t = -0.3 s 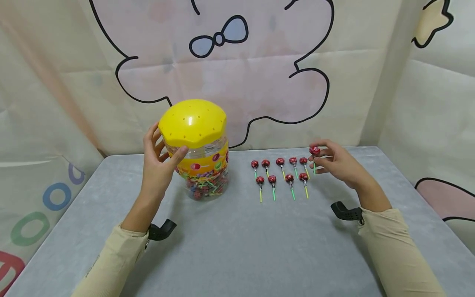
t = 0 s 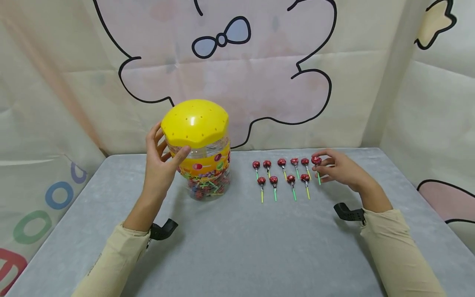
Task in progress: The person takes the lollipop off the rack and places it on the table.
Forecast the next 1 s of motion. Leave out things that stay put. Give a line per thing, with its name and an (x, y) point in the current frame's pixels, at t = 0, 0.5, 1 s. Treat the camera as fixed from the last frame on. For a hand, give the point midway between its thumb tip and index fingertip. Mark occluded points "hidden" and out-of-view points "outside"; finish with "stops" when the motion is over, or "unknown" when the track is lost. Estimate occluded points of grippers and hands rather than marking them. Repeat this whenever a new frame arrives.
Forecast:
red lollipop with green stick: (316, 162) (316, 173) (316, 177)
right hand: (317, 163) (318, 175) (318, 179)

